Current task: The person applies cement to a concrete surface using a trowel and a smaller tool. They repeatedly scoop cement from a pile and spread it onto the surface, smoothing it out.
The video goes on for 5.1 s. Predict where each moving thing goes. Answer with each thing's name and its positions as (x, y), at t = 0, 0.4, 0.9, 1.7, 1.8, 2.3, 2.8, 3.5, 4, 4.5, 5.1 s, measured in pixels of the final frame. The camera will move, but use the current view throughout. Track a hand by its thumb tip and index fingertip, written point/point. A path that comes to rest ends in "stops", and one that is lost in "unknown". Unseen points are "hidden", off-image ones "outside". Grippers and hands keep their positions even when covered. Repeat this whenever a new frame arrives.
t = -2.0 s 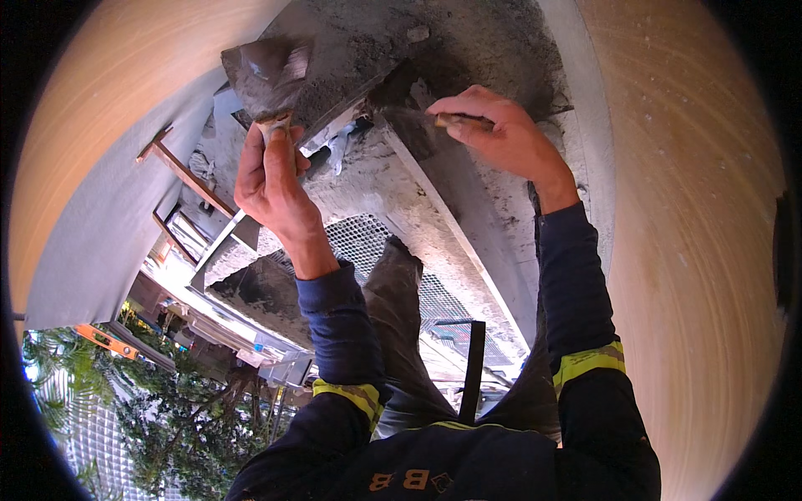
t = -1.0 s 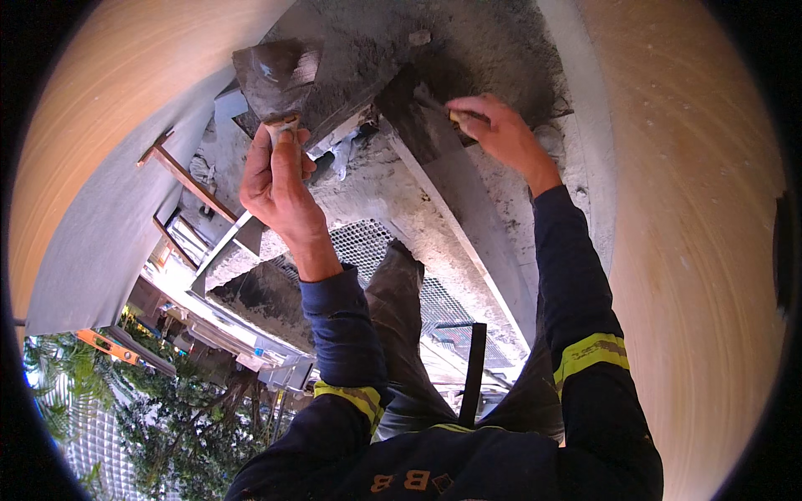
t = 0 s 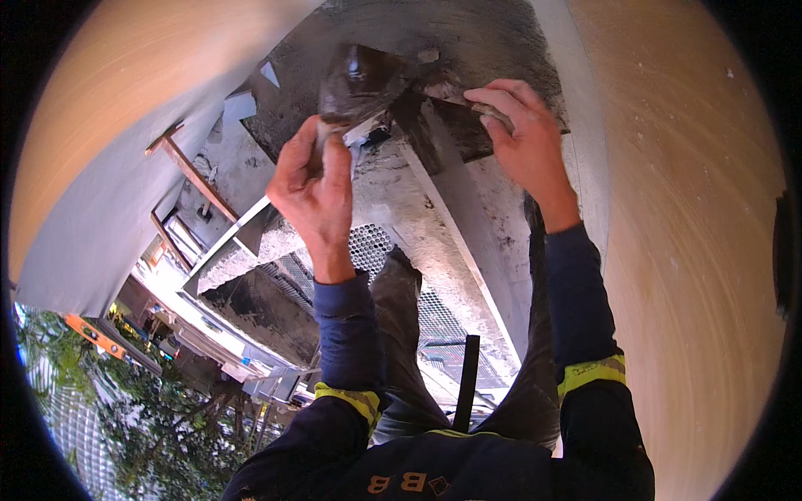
wide putty knife loaded with dark cement: (345, 109) (322, 99) (324, 99) (326, 93) (325, 95) (332, 92) (337, 89) (325, 93) (364, 95) (328, 93) (329, 96)
narrow putty knife with yellowish handle: (470, 104) (440, 122) (429, 123) (430, 100) (429, 101) (434, 108) (438, 121) (444, 124) (431, 97) (445, 124) (428, 117)
left hand: (329, 133)/(320, 117) (318, 128)/(303, 112) (322, 128)/(306, 112) (322, 122)/(310, 105) (322, 122)/(310, 105) (327, 119)/(315, 102) (333, 116)/(320, 99) (324, 125)/(313, 109) (351, 125)/(339, 107) (326, 121)/(313, 104) (325, 123)/(313, 106)
right hand: (493, 119)/(476, 97) (436, 134)/(435, 114) (431, 137)/(427, 118) (439, 106)/(437, 101) (439, 108)/(438, 103) (440, 115)/(436, 107) (450, 125)/(441, 113) (443, 131)/(443, 111) (456, 117)/(437, 94) (448, 138)/(443, 117) (428, 128)/(427, 112)

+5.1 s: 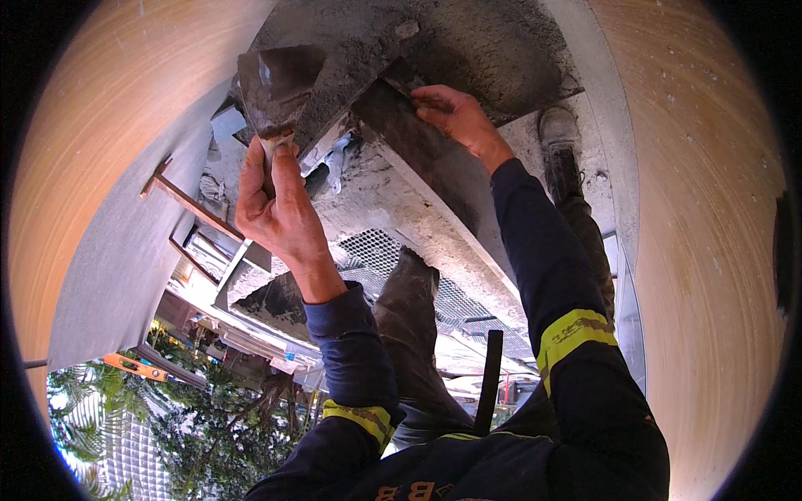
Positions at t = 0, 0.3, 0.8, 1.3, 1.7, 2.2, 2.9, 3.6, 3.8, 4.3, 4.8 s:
wide putty knife loaded with dark cement: (277, 116) (276, 117) (278, 113) (277, 114) (277, 114) (278, 112) (279, 111) (281, 113) (280, 114) (264, 139) (322, 209)
narrow putty knife with yellowish handle: (415, 100) (412, 100) (445, 75) (421, 70) (414, 69) (414, 76) (413, 91) (412, 118) (412, 122) (420, 124) (375, 201)
left hand: (279, 149)/(264, 132) (278, 149)/(261, 133) (281, 146)/(267, 130) (279, 147)/(265, 132) (279, 147)/(263, 130) (280, 146)/(267, 130) (283, 145)/(266, 130) (284, 148)/(268, 131) (282, 148)/(265, 133) (266, 170)/(257, 151) (311, 244)/(322, 214)
right hand: (417, 113)/(413, 94) (419, 113)/(413, 97) (447, 82)/(443, 72) (425, 70)/(428, 67) (420, 71)/(425, 67) (421, 77)/(425, 71) (423, 92)/(425, 86) (426, 120)/(426, 110) (427, 123)/(425, 113) (443, 126)/(434, 108) (441, 215)/(376, 194)

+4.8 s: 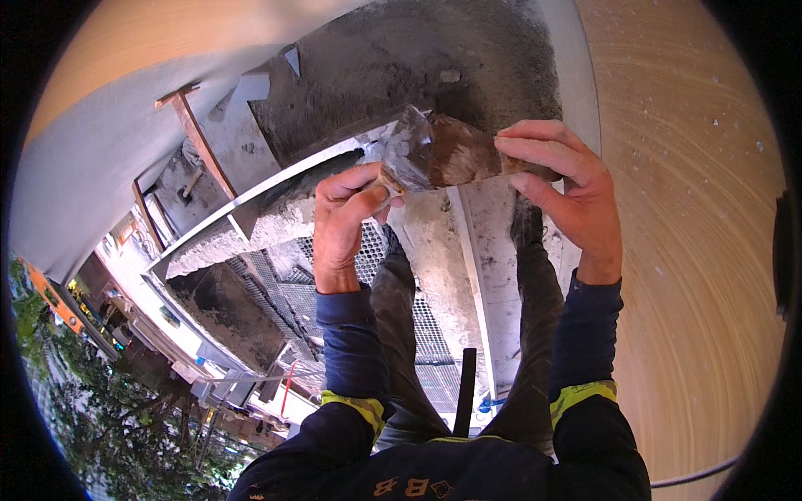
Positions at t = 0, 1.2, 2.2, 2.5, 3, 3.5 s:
wide putty knife loaded with dark cement: (401, 165) (277, 158) (338, 168) (421, 186) (453, 162) (522, 160)
narrow putty knife with yellowish handle: (491, 158) (402, 146) (489, 192) (486, 197) (556, 171) (526, 186)
left hand: (378, 190)/(395, 170) (268, 186)/(283, 165) (320, 194)/(331, 174) (394, 202)/(405, 183) (430, 185)/(442, 174) (520, 192)/(520, 177)
right hand: (524, 181)/(507, 150) (406, 149)/(401, 142) (495, 193)/(481, 175) (502, 207)/(500, 188) (563, 173)/(560, 169) (531, 187)/(540, 172)

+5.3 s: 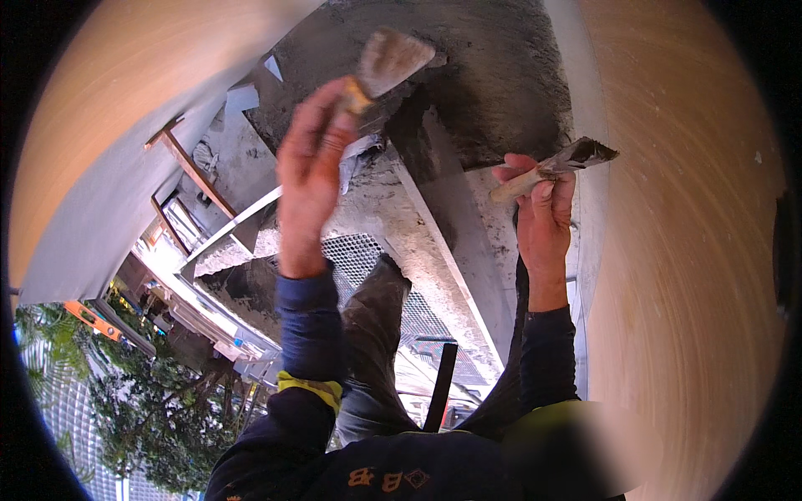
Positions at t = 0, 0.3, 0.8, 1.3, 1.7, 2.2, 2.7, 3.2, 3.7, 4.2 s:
wide putty knife loaded with dark cement: (558, 165) (532, 151) (520, 143) (520, 144) (520, 143) (514, 143) (513, 141) (516, 141) (520, 142) (523, 140)
narrow putty knife with yellowish handle: (371, 83) (301, 82) (320, 86) (348, 108) (354, 107) (361, 108) (362, 108) (343, 105) (366, 98) (372, 97)
left hand: (345, 115)/(353, 91) (307, 101)/(302, 88) (292, 94)/(301, 81) (345, 96)/(340, 94) (349, 98)/(354, 88) (356, 98)/(349, 90) (358, 95)/(354, 89) (337, 95)/(337, 90) (366, 89)/(351, 87) (377, 92)/(364, 85)
right hand: (548, 187)/(537, 165) (526, 173)/(515, 160) (517, 165)/(506, 153) (517, 166)/(506, 152) (516, 165)/(507, 152) (513, 165)/(504, 151) (510, 166)/(503, 151) (513, 165)/(505, 150) (520, 164)/(513, 148) (523, 164)/(515, 148)

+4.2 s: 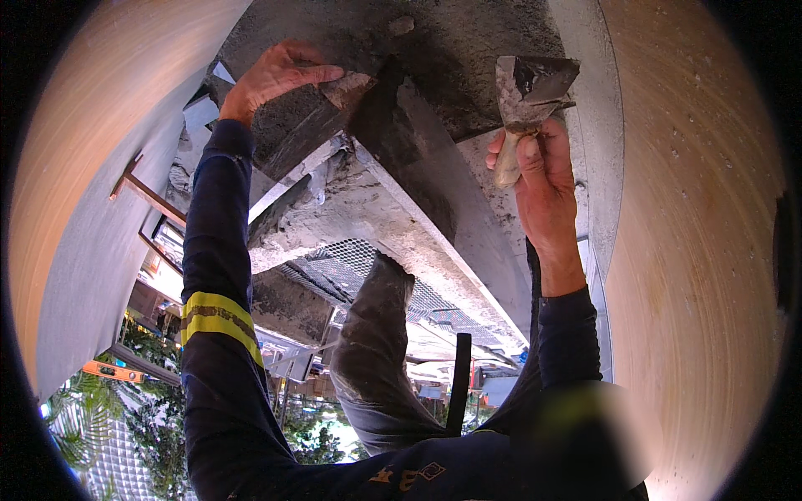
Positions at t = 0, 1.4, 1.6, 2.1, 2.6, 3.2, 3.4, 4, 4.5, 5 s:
wide putty knife loaded with dark cement: (525, 113) (520, 112) (524, 112) (538, 126) (404, 200) (399, 324) (433, 375) (342, 393) (342, 496) outside
narrow putty knife with yellowish handle: (332, 84) (344, 73) (345, 70) (245, 59) (294, 206) (395, 335) (431, 336) (581, 326) (539, 457) (502, 453)
left hand: (336, 77)/(322, 72) (345, 70)/(331, 70) (348, 66)/(332, 68) (229, 58)/(235, 77) (318, 257)/(322, 249) (397, 361)/(403, 331) (413, 409)/(437, 360) (357, 419)/(378, 391) outside/(376, 479) outside
right hand: (529, 143)/(516, 124) (525, 143)/(512, 123) (526, 144)/(515, 123) (540, 152)/(532, 126) (416, 256)/(405, 209) (450, 343)/(435, 319) (453, 355)/(423, 331) (583, 347)/(552, 318) (517, 461)/(526, 459) (489, 460)/(493, 458)

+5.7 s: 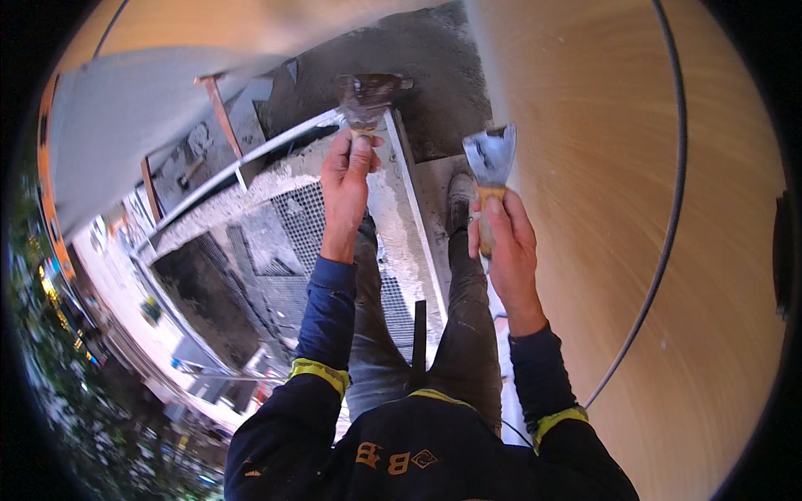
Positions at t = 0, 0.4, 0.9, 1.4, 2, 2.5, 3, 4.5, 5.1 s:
wide putty knife loaded with dark cement: (365, 114) (395, 143) (403, 169) (375, 145) (362, 145) (363, 148) (350, 149) (352, 150) (358, 160)
narrow putty knife with yellowish handle: (490, 183) (429, 161) (446, 158) (438, 115) (412, 139) (400, 141) (415, 110) (427, 116) (390, 137)
left hand: (363, 139)/(374, 131) (393, 172)/(397, 161) (388, 183)/(398, 176) (367, 163)/(372, 155) (356, 161)/(355, 155) (358, 163)/(354, 156) (344, 167)/(340, 161) (346, 168)/(342, 163) (354, 172)/(350, 167)
right hand: (497, 207)/(481, 200) (437, 175)/(428, 181) (460, 167)/(448, 139) (454, 131)/(443, 108) (418, 148)/(415, 131) (407, 145)/(412, 136) (421, 110)/(423, 106) (432, 117)/(436, 112) (397, 135)/(399, 127)

